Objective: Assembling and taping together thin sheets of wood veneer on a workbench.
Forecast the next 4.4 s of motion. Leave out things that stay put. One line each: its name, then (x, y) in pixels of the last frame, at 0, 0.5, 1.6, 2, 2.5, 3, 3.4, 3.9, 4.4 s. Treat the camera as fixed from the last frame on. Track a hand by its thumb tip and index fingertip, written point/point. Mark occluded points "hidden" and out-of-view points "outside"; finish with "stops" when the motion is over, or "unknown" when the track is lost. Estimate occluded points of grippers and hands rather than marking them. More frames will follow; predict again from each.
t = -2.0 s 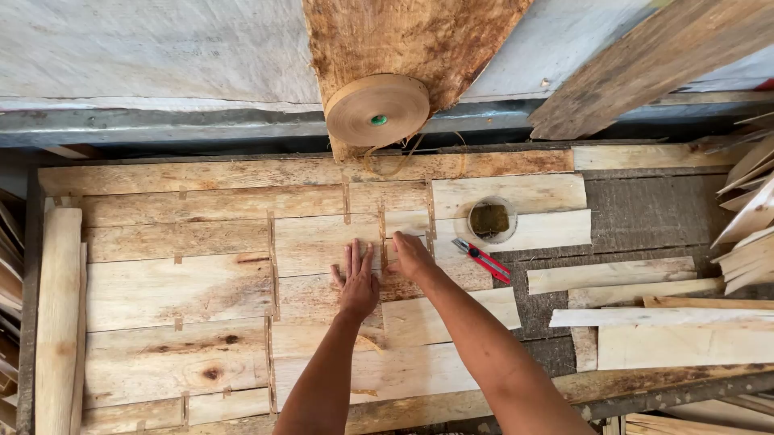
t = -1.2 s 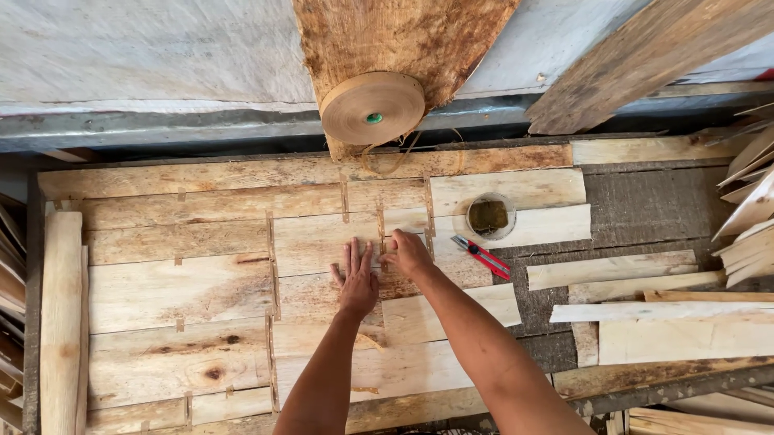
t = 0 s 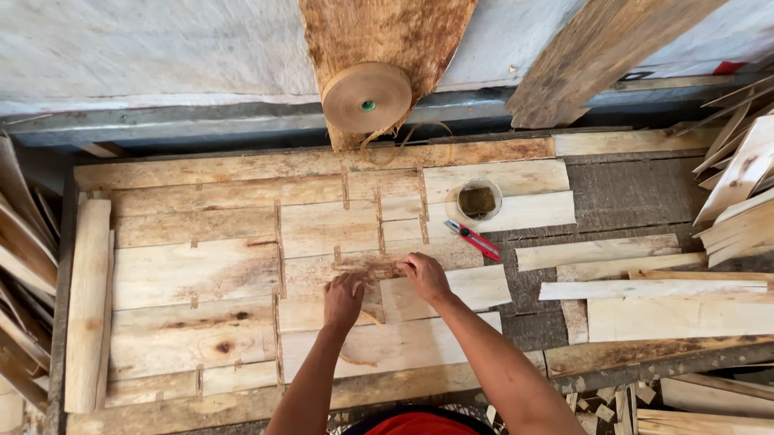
long curled strip of brown paper tape: (370, 318) (349, 358) (392, 333) (371, 341) (372, 331) stops
short piece of brown paper tape: hidden hidden hidden hidden (430, 283) (447, 253) (474, 220) (471, 193) (469, 193)
left hand: (364, 284)/(365, 275) (359, 312)/(359, 310) (409, 309)/(409, 307) (415, 305)/(417, 294) (426, 287)/(425, 289) (441, 257)/(440, 256) (462, 221)/(461, 220) (457, 200)/(456, 198) (457, 204)/(454, 201)
right hand: (400, 265)/(406, 266) (390, 301)/(389, 298) (417, 298)/(415, 302) (423, 288)/(423, 281) (435, 281)/(429, 272) (454, 253)/(452, 251) (485, 218)/(487, 208) (475, 199)/(495, 187) (466, 199)/(487, 184)

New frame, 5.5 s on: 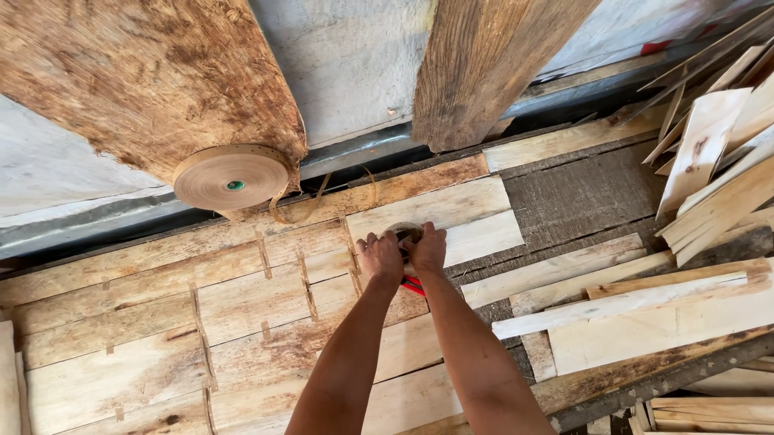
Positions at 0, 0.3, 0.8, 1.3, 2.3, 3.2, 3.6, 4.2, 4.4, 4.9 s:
short piece of brown paper tape: (405, 239) (404, 241) (395, 253) (344, 290) (311, 301) stops
left hand: (399, 244)/(390, 243) (398, 246)/(393, 248) (387, 267)/(386, 255) (336, 302)/(337, 301) (304, 310)/(308, 310) (301, 316)/(295, 290) (297, 320)/(297, 290) stops
right hand: (402, 245)/(423, 228) (399, 241)/(423, 232) (403, 238)/(424, 233) (378, 259)/(379, 254) (315, 297)/(316, 299) (322, 287)/(327, 289) (314, 288)/(325, 289) (312, 292)/(323, 294) (314, 290)/(323, 296) (320, 288)/(329, 287)

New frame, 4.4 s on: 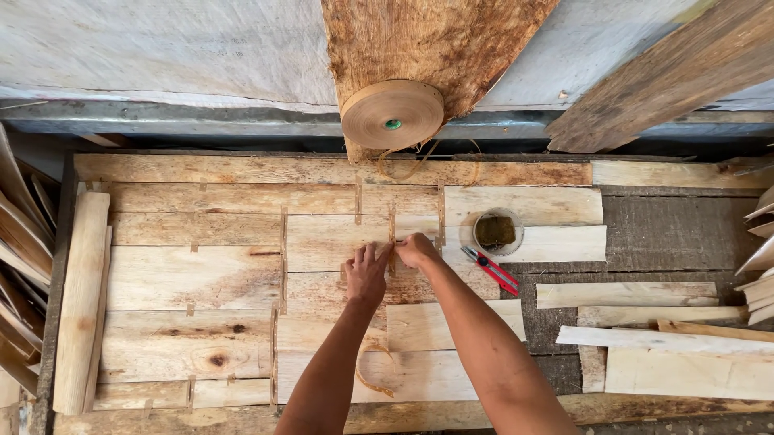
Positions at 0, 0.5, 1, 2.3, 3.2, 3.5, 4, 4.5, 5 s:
left hand: (373, 276)/(389, 242) (375, 274)/(388, 242) (372, 275)/(388, 243) (371, 274)/(389, 243) (383, 265)/(383, 249) (390, 270)/(385, 254) (396, 264)/(388, 265) stops
right hand: (394, 248)/(399, 256) (398, 248)/(405, 249) (394, 240)/(404, 242) stops

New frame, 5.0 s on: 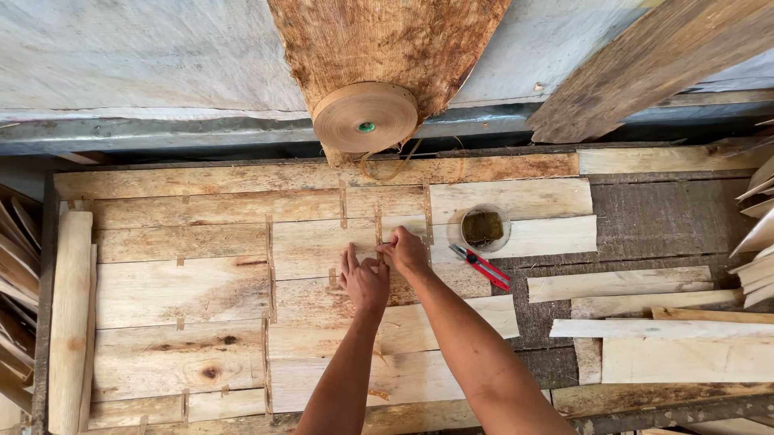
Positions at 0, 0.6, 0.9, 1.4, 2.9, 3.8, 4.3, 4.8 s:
left hand: (383, 263)/(381, 268) (383, 263)/(379, 267) (383, 265)/(379, 268) (385, 264)/(382, 269) (392, 264)/(386, 257) (383, 283)/(381, 284) stops

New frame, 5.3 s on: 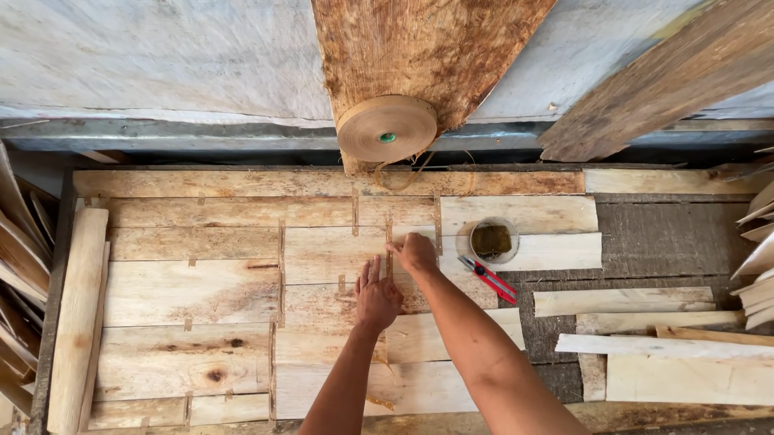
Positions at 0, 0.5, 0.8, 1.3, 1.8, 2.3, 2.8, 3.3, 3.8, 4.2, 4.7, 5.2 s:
short piece of brown paper tape: (389, 250) (392, 258) (401, 265) (398, 278) (416, 282) (491, 253) (487, 245) (490, 245) (487, 246) (488, 235) (434, 232) (424, 231)
left hand: (393, 292)/(392, 293) (391, 292)/(393, 289) (395, 281)/(393, 282) (392, 283)/(392, 280) (410, 287)/(408, 284) (452, 286)/(445, 275) (482, 269)/(484, 242) (487, 263)/(485, 239) (483, 263)/(484, 239) (469, 272)/(465, 251) (418, 262)/(412, 237) (407, 260)/(417, 236)
right hand: (385, 246)/(405, 255) (388, 259)/(403, 254) (404, 263)/(403, 258) (402, 273)/(404, 273) (420, 282)/(422, 282) (496, 257)/(499, 256) (490, 242)/(490, 240) (492, 243)/(493, 241) (492, 242)/(494, 241) (496, 236)/(499, 234) (443, 229)/(446, 229) (435, 221)/(437, 224)

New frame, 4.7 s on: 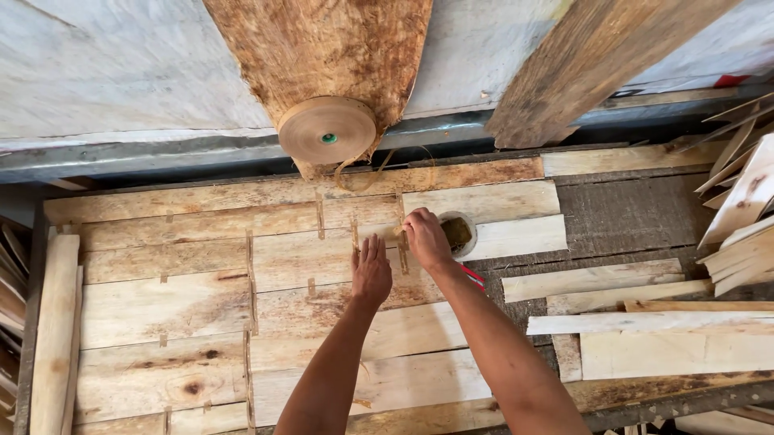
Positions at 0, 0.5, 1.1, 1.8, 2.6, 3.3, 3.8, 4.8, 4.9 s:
short piece of brown paper tape: (395, 230) (391, 230) (383, 241) (377, 242) (377, 243) (383, 243) stops
left hand: (386, 262)/(379, 238) (377, 260)/(386, 236) (378, 260)/(378, 245) (372, 260)/(384, 256) (371, 262)/(385, 257) (370, 264)/(385, 260) (371, 261)/(385, 258) (360, 272)/(386, 249) (359, 271)/(387, 252)
right hand: (403, 226)/(406, 226) (399, 220)/(401, 223) (397, 242)/(388, 236) (388, 244)/(388, 244) (386, 241)/(388, 242) (388, 240)/(389, 233) (382, 244)/(397, 236) stops

